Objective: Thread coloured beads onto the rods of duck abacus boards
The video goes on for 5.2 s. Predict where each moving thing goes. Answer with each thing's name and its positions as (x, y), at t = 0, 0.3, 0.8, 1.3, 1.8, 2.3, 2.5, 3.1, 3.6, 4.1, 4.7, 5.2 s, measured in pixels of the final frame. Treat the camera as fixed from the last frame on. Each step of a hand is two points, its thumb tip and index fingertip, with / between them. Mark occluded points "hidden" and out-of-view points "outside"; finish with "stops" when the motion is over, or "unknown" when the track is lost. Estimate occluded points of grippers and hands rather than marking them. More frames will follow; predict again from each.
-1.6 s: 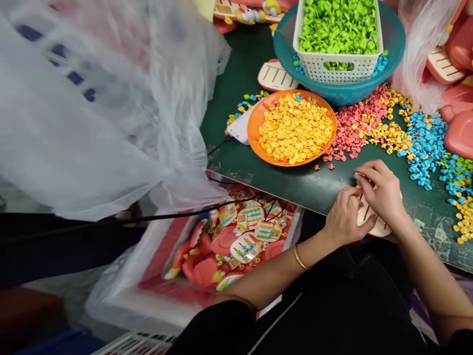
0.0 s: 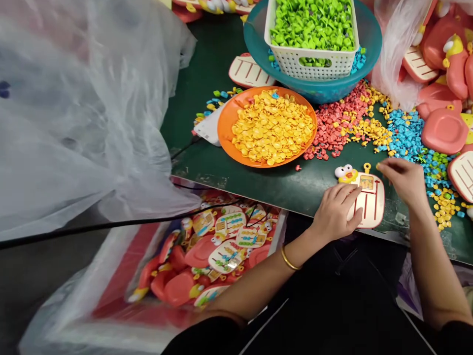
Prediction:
left hand: (362, 209)/(363, 189) (362, 207)/(356, 189) (362, 204)/(356, 187) (362, 205)/(365, 185) (363, 205)/(363, 192) (363, 206)/(368, 190) (363, 205)/(366, 190) (363, 204)/(358, 197) (364, 205)/(364, 189) (365, 208)/(359, 196) (363, 207)/(358, 197) (363, 212)/(370, 194)
right hand: (377, 163)/(374, 164) (378, 188)/(370, 185) (373, 193)/(368, 186) (375, 152)/(372, 150) (380, 191)/(370, 187) (368, 144)/(368, 146) (381, 176)/(378, 176) (370, 189)/(360, 188) (384, 146)/(383, 147) (384, 178)/(382, 180) (372, 192)/(362, 193) (363, 162)/(360, 164)

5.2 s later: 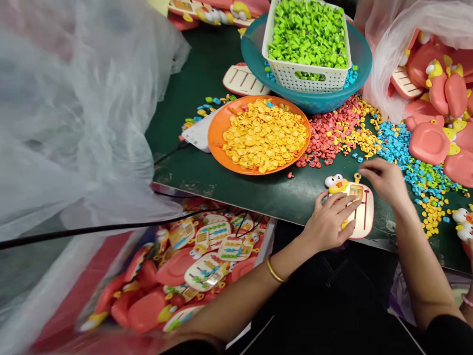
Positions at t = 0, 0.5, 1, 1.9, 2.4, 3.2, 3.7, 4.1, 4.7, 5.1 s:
duck abacus board: (352, 207) (351, 205) (351, 204) (354, 204) (359, 204) (362, 202) (368, 204) stops
small blue bead: hidden (354, 200) (356, 207) (360, 220) (360, 220) (360, 220) (360, 220) hidden hidden hidden
small green bead: hidden hidden hidden hidden hidden hidden (406, 186) (398, 197) (387, 213) (387, 213)
left hand: (355, 221)/(362, 203) (355, 218)/(351, 205) (357, 217)/(365, 204) (362, 221)/(371, 203) (365, 221)/(368, 201) (371, 223)/(371, 205) (378, 224)/(378, 203) (381, 226)/(379, 194) (384, 229)/(379, 197) (380, 226)/(378, 182)
right hand: (355, 172)/(352, 174) (363, 181)/(354, 180) (370, 192)/(363, 186) (371, 182)/(365, 180) (390, 190)/(385, 188) (410, 183)/(404, 182) (400, 186)/(398, 185) (385, 199)/(376, 198) (387, 191)/(378, 188) (385, 200)/(374, 193)

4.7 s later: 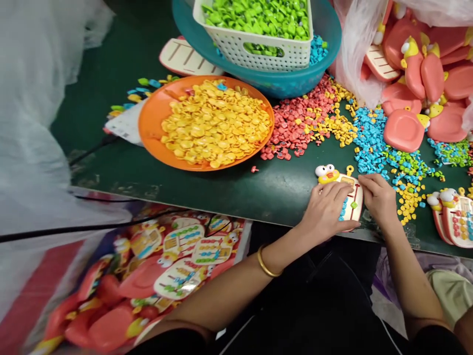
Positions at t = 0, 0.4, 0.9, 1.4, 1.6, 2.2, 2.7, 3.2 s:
left hand: (360, 224)/(355, 191) (357, 221)/(354, 175) (354, 217)/(356, 193) (357, 222)/(358, 181) (358, 219)/(352, 184) (361, 223)/(367, 197) (360, 221)/(364, 196) (360, 220)/(370, 190)
right hand: (363, 184)/(354, 181) (361, 194)/(349, 188) (406, 188)/(398, 183) (358, 184)/(350, 183) (359, 189)/(352, 190) (378, 178)/(375, 177) (391, 195)/(384, 192) (386, 202)/(380, 203)

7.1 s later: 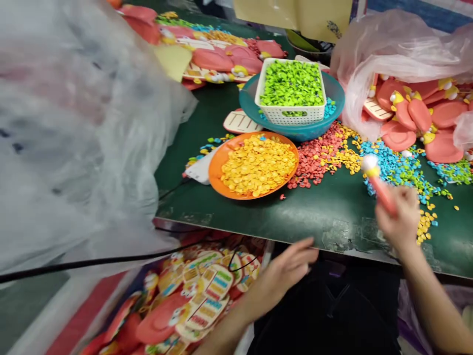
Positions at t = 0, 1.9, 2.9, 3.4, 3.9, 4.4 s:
duck abacus board: (382, 190) (342, 215) (343, 222) (343, 221) (346, 220) (347, 218)
left hand: (311, 260)/(315, 234) (359, 235)/(372, 218) (343, 231)/(341, 203) (345, 235)/(347, 211) (348, 235)/(344, 211) (340, 227)/(345, 210)
right hand: (378, 201)/(379, 186) (361, 205)/(353, 205) (339, 216)/(330, 218) (353, 185)/(348, 187) (367, 215)/(360, 206) (361, 206)/(356, 207)

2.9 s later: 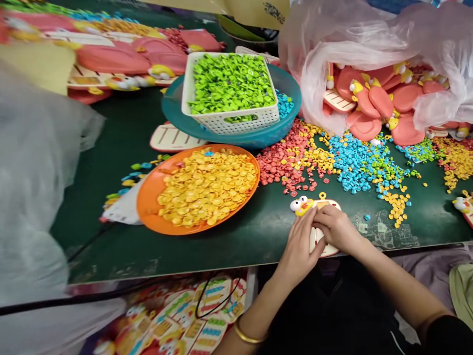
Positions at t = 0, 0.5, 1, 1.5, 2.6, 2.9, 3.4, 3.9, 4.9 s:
left hand: (325, 235)/(317, 207) (327, 239)/(324, 214) (329, 238)/(321, 214) (320, 233)/(322, 213) (318, 232)/(323, 216) (321, 231)/(317, 219) (325, 229)/(319, 228) (327, 229)/(318, 206) (330, 231)/(324, 216)
right hand: (317, 221)/(308, 226) (328, 184)/(324, 187) (345, 214)/(337, 206) (338, 206)/(334, 207) (315, 182)/(314, 186) (334, 196)/(333, 197) (339, 205)/(333, 202) (318, 194)/(309, 196) (334, 195)/(326, 192)

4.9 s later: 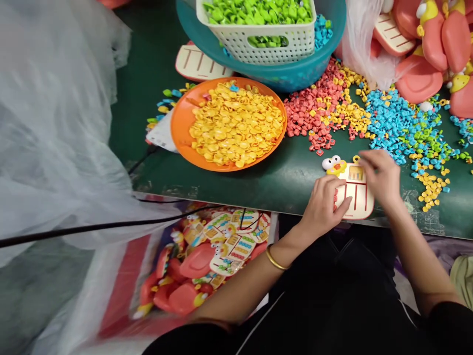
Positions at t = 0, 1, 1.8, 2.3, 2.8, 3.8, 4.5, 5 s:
duck abacus board: (351, 189) (352, 192) (351, 192) (355, 200) (356, 200) (357, 191) stops
left hand: (351, 198)/(348, 182) (350, 198)/(345, 182) (349, 198)/(345, 186) (349, 209)/(367, 196) (349, 204)/(358, 186) (354, 197)/(351, 181) (356, 199)/(350, 173) (355, 197)/(354, 177)
right hand: (362, 162)/(354, 158) (367, 172)/(360, 173) (365, 174)/(354, 170) (362, 138)/(356, 140) (350, 140)/(345, 141) (378, 172)/(371, 168) (375, 176)/(367, 172) (376, 178)/(366, 173)

